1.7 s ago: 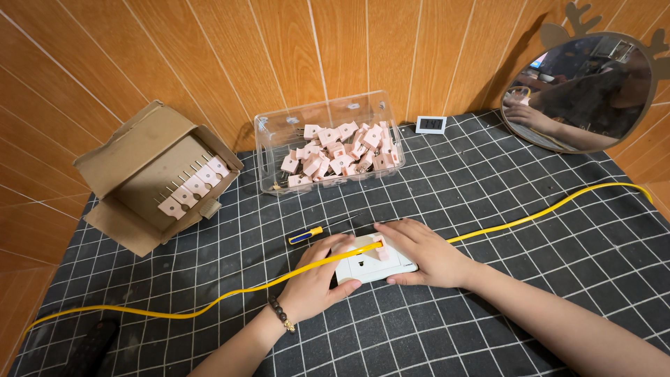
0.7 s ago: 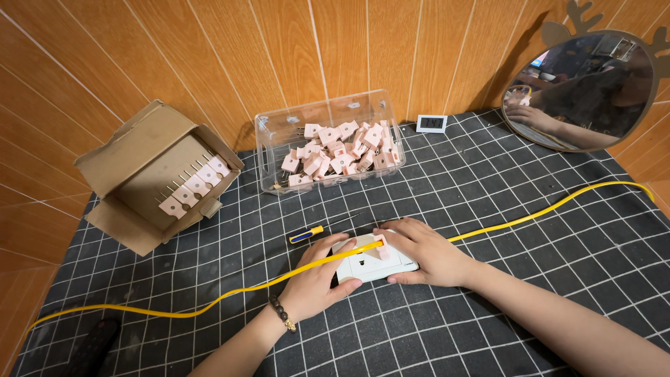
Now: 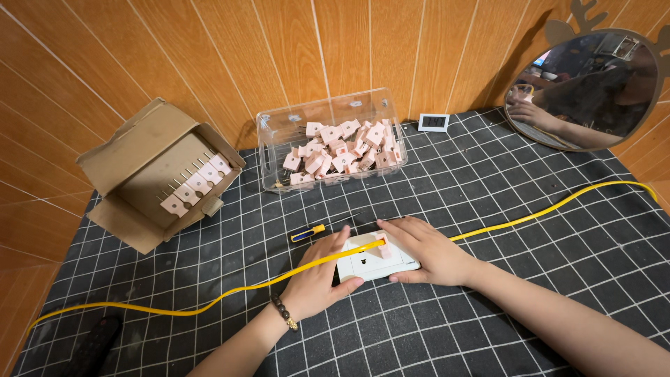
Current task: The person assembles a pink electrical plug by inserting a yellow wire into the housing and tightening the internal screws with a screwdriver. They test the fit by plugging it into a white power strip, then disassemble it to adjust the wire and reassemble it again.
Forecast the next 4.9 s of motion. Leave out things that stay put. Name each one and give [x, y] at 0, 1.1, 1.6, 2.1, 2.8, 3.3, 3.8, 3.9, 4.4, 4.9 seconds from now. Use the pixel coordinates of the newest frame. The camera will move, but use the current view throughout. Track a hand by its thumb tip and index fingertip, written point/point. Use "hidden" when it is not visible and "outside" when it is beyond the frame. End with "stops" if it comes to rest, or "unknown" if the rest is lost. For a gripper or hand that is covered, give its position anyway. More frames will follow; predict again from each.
left hand: [362, 281]/[347, 227] [362, 281]/[348, 228] [359, 279]/[358, 240] [361, 281]/[350, 229] [359, 280]/[358, 240] [360, 279]/[358, 241] [359, 279]/[358, 241] [360, 280]/[358, 238] [361, 281]/[350, 229] [360, 280]/[357, 242]

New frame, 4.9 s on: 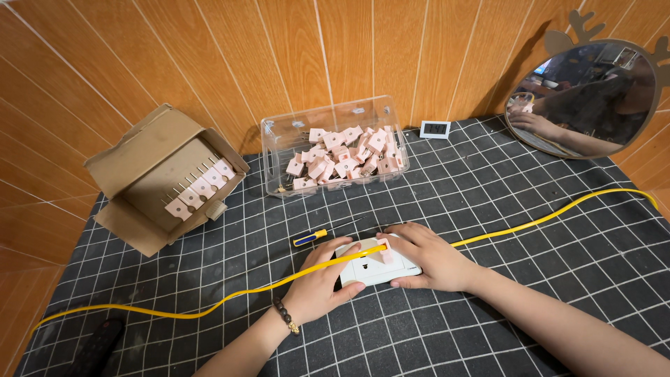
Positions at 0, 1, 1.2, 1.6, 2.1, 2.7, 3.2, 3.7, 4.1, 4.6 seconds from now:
white power strip: [378, 265] [378, 265] [378, 265] [378, 265] [378, 265] [378, 265] [390, 261] [478, 195] stops
yellow wire: [219, 304] [219, 304] [219, 304] [219, 304] [219, 304] [219, 304] [204, 270] [203, 287] [205, 285] [208, 284]
pink plug housing: [385, 251] [385, 251] [385, 251] [385, 251] [385, 251] [385, 251] [382, 247] [379, 259] [383, 239] [383, 228]
left hand: [361, 285]/[359, 246] [363, 285]/[350, 233] [361, 284]/[360, 245] [361, 284]/[356, 239] [361, 284]/[360, 241] [361, 284]/[360, 249] [369, 230]/[387, 226] [363, 269]/[370, 247] [353, 259]/[365, 252] [352, 263]/[360, 256]
right hand: [391, 287]/[378, 237] [392, 287]/[381, 227] [391, 286]/[379, 238] [391, 286]/[381, 230] [391, 286]/[381, 230] [390, 286]/[378, 236] [393, 283]/[392, 222] [474, 214]/[520, 173] [409, 233]/[391, 233] [388, 218]/[373, 213]

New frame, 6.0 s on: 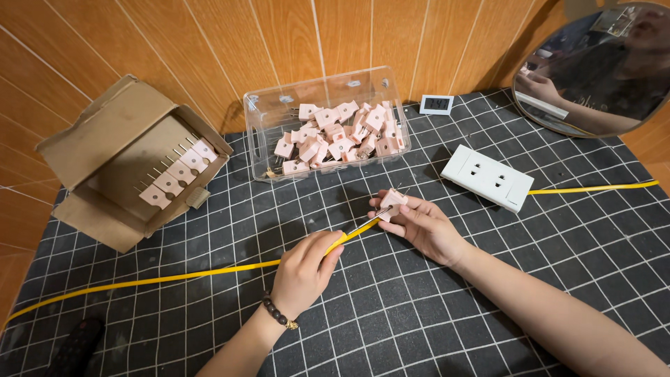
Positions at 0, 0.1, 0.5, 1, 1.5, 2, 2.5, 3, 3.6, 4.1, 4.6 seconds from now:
yellow and blue screwdriver: [339, 240] [340, 241] [338, 236] [334, 243] [328, 244] [327, 245] [325, 239] [325, 240] [321, 241] [324, 239] [327, 239]
yellow wire: [204, 273] [204, 274] [205, 274] [210, 282] [208, 285] stops
pink plug housing: [390, 205] [391, 207] [391, 207] [394, 220] stops
left hand: [340, 249]/[341, 235] [340, 249]/[340, 234] [338, 246]/[339, 233] [330, 251]/[335, 236] [316, 236]/[330, 237] [316, 234]/[330, 239] [328, 242]/[333, 222] [321, 238]/[329, 232] [327, 245]/[330, 227] [325, 240]/[331, 231] [318, 228]/[330, 233]
right hand: [401, 208]/[378, 196] [400, 210]/[378, 198] [404, 209]/[380, 196] [394, 232]/[384, 216] [392, 234]/[385, 214] [390, 234]/[384, 215] [389, 235]/[384, 215] [386, 237]/[381, 217] [382, 238]/[378, 218] [383, 235]/[379, 216] [383, 233]/[383, 209]

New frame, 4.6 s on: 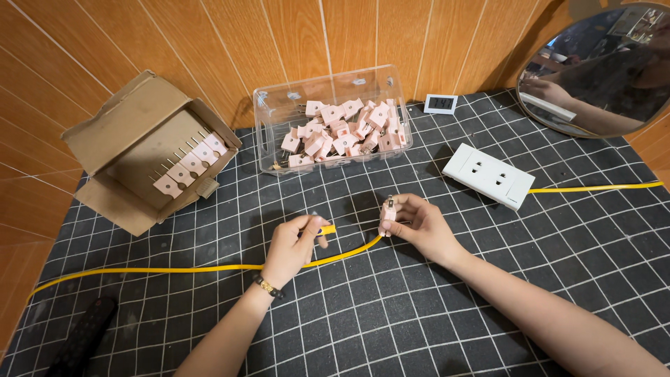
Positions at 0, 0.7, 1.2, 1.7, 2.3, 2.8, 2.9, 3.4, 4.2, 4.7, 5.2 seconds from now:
yellow and blue screwdriver: [327, 229] [323, 227] [340, 266] [345, 273] [343, 270] [337, 243] [332, 235] stops
pink plug housing: [388, 216] [371, 213] stops
left hand: [319, 218]/[330, 224] [326, 231]/[330, 210] [343, 257]/[342, 253] [353, 260]/[350, 256] [350, 259]/[350, 254] [344, 248]/[342, 225] [338, 241]/[339, 226] [330, 233]/[336, 225] [332, 233]/[336, 223] [333, 235]/[339, 225] [345, 244]/[332, 232]
right hand: [381, 225]/[382, 203] [394, 203]/[395, 193] [394, 206]/[397, 192] [389, 214]/[386, 204] [395, 206]/[393, 204] [394, 207]/[388, 203] [395, 208]/[389, 205] [394, 209]/[388, 205] [391, 216]/[389, 213] [393, 217]/[391, 213] [395, 212]/[393, 210]

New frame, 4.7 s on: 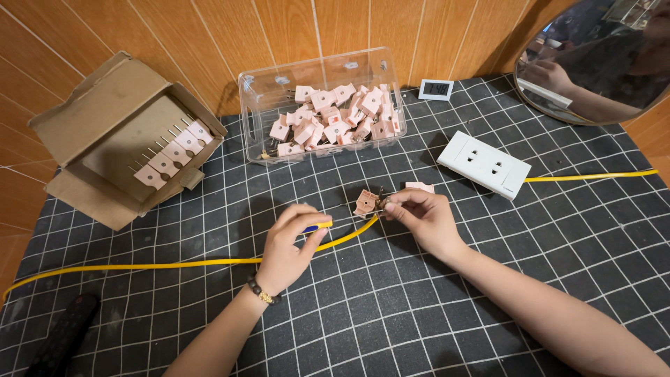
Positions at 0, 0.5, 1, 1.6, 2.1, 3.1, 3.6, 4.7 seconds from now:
yellow and blue screwdriver: [321, 225] [320, 229] [334, 254] [334, 254] [336, 258] [341, 267] [339, 267] [321, 222]
yellow wire: [201, 263] [201, 262] [200, 264] [200, 270] [200, 270] [200, 277] [200, 276] [201, 267]
metal plug prong: [383, 205] [383, 203] [379, 206] [382, 209] [382, 209] [394, 182] [387, 178] [387, 178]
metal plug prong: hidden hidden hidden hidden [375, 197] [379, 222] [377, 215] [380, 211]
left hand: [325, 227]/[331, 217] [337, 236]/[324, 224] [338, 250]/[337, 245] [341, 253]/[338, 244] [344, 255]/[340, 247] [344, 267]/[344, 257] [347, 262]/[344, 253] [319, 226]/[323, 220]
right hand: [387, 208]/[385, 204] [389, 203]/[387, 201] [384, 209]/[384, 205] [381, 212]/[380, 210] [386, 208]/[384, 210] [403, 180]/[401, 173] [378, 216]/[369, 214] [384, 203]/[376, 198]

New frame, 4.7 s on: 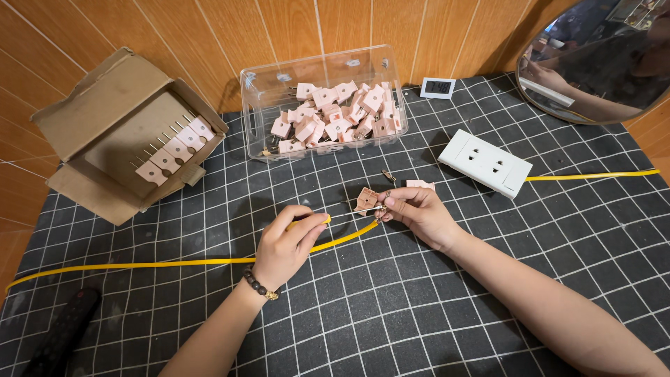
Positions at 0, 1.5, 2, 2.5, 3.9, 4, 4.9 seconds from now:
yellow and blue screwdriver: [323, 219] [325, 225] [325, 223] [330, 239] [343, 269] [343, 268] [347, 274]
yellow wire: [203, 262] [202, 259] [203, 260] [203, 258] [186, 253] stops
metal plug prong: [382, 208] [382, 205] [381, 205] [381, 209] [359, 250] [360, 248] hidden
left hand: [321, 223]/[325, 217] [327, 228]/[335, 215] [325, 227]/[333, 217] [333, 244]/[334, 232] [345, 255]/[357, 252] [344, 255]/[355, 253] [348, 266]/[359, 260]
right hand: [386, 200]/[378, 196] [385, 200]/[379, 195] [382, 200]/[377, 196] [386, 194]/[377, 199] [360, 252]/[354, 244] [371, 233]/[358, 230] [433, 209]/[429, 178]

